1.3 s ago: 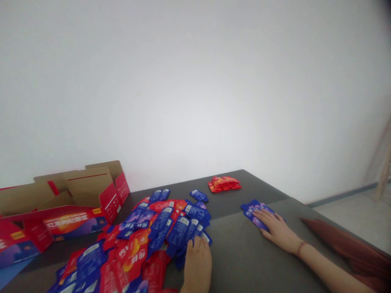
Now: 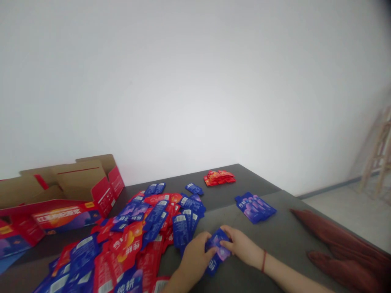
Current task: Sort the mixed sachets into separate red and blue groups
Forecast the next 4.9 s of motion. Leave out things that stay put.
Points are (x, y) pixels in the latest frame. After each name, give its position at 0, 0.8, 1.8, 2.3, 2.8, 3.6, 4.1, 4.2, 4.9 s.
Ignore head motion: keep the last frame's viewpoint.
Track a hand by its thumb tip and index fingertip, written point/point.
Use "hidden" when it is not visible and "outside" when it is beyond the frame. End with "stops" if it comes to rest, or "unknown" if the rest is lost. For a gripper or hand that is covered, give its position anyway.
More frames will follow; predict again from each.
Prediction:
blue sachet: (216, 251) (223, 254) (244, 208) (244, 208) (246, 206) (246, 212) stops
blue sachet: (180, 232) (180, 232) (180, 232) (180, 232) (180, 232) (199, 251) (215, 275) stops
left hand: (213, 248)/(214, 242) (217, 266)/(219, 248) (202, 240)/(206, 242) (192, 244)/(190, 226) (193, 245)/(189, 225) (198, 252)/(206, 237) (209, 279)/(217, 267) outside/(219, 277) outside/(225, 277)
right hand: (221, 243)/(217, 237) (228, 261)/(224, 251) (249, 214)/(239, 206) (244, 221)/(238, 210) (248, 219)/(242, 209) (231, 240)/(223, 219) (229, 273)/(217, 258) outside/(216, 265) outside/(232, 262)

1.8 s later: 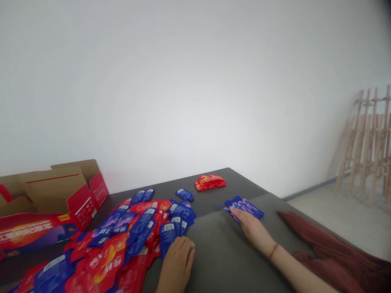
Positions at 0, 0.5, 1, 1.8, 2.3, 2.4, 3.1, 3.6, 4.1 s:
blue sachet: (167, 239) (167, 239) (167, 239) (184, 263) (201, 290) (202, 288) (206, 287) (219, 276) (227, 229)
left hand: (191, 250)/(195, 251) (181, 255)/(179, 235) (182, 255)/(179, 233) (186, 263)/(195, 246) (197, 292)/(206, 278) outside/(208, 289) outside/(215, 288) (215, 276)/(218, 276) (211, 242)/(215, 226)
right hand: (239, 218)/(229, 211) (234, 227)/(229, 215) (238, 224)/(232, 213) (220, 248)/(213, 226) (218, 284)/(206, 268) outside/(204, 276) outside/(222, 271) (224, 276)/(211, 265) (234, 230)/(223, 226)

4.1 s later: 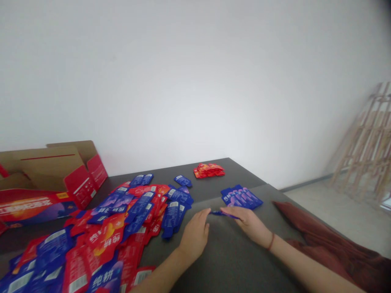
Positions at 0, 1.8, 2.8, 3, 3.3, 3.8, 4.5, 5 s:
blue sachet: (225, 214) (216, 201) (216, 199) (215, 198) (215, 199) (216, 205) stops
blue sachet: (170, 218) (170, 218) (170, 218) (170, 218) (170, 218) (172, 213) (178, 221) (194, 233)
left hand: (207, 226)/(212, 212) (243, 216)/(240, 200) (229, 215)/(229, 200) (235, 218)/(234, 203) (232, 216)/(232, 203) (181, 224)/(177, 210) (170, 229)/(174, 219) (185, 223)/(190, 224)

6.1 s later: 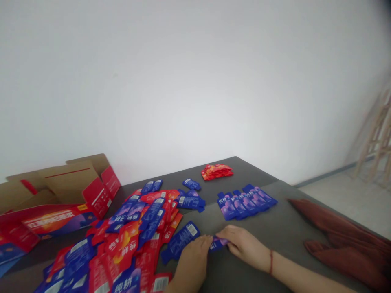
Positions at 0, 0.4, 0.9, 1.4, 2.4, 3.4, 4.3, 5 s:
blue sachet: (217, 243) (224, 234) (257, 195) stops
blue sachet: (180, 242) (180, 242) (180, 242) (180, 242) (205, 243) (202, 251) (204, 251) (206, 255)
left hand: (206, 253)/(213, 239) (219, 236)/(219, 236) (199, 230)/(202, 221) (198, 236)/(200, 225) (204, 242)/(204, 241) (193, 267)/(201, 237) (201, 257)/(200, 241) (204, 247)/(203, 229)
right hand: (227, 247)/(213, 238) (229, 233)/(223, 233) (257, 194)/(248, 189) (270, 200)/(253, 193) (208, 246)/(203, 236) (214, 265)/(200, 237) (217, 257)/(203, 243) (213, 278)/(199, 244)

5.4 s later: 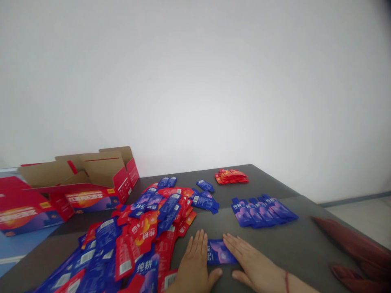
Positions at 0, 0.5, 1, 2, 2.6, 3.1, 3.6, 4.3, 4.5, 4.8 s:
blue sachet: (220, 252) (224, 245) (271, 206) (271, 209) stops
blue sachet: (205, 203) (205, 203) (205, 203) (205, 203) (203, 209) (208, 227) (217, 231) (236, 252) (214, 242) (227, 255)
blue sachet: (206, 195) (206, 195) (206, 195) (206, 195) (204, 208) (200, 222) (205, 222) (210, 224) stops
left hand: (221, 274)/(210, 238) (213, 247)/(219, 247) (211, 240)/(214, 243) (211, 240)/(216, 244) (203, 237)/(210, 226) (199, 238)/(206, 232) (205, 234)/(212, 229) (216, 253)/(220, 248) (211, 250)/(215, 230) (211, 252)/(218, 230)
right hand: (236, 276)/(222, 243) (227, 247)/(219, 245) (277, 208)/(266, 200) (228, 211)/(224, 203) (209, 215)/(203, 205) (215, 239)/(203, 226) (219, 231)/(211, 225) (228, 231)/(214, 223) (218, 228)/(209, 222) (225, 248)/(213, 228)

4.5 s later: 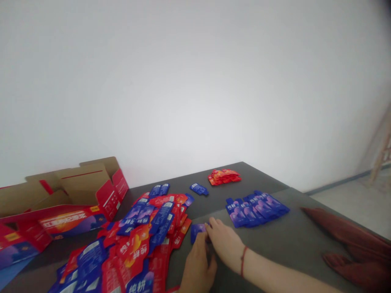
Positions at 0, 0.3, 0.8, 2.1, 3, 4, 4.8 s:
blue sachet: (211, 250) (225, 262) (227, 269) (252, 210) stops
blue sachet: (200, 232) (200, 232) (200, 232) (210, 230) (208, 235) (208, 243) (218, 258)
left hand: (209, 258)/(212, 236) (209, 260)/(214, 235) (218, 270)/(222, 242) (203, 238)/(206, 227) (201, 244)/(208, 232) (199, 233)/(203, 236) (220, 270)/(210, 235)
right hand: (214, 234)/(205, 228) (222, 254)/(209, 235) outside/(220, 258) (254, 211)/(243, 206) (250, 226)/(243, 212) (213, 248)/(207, 238) (230, 284)/(212, 246)

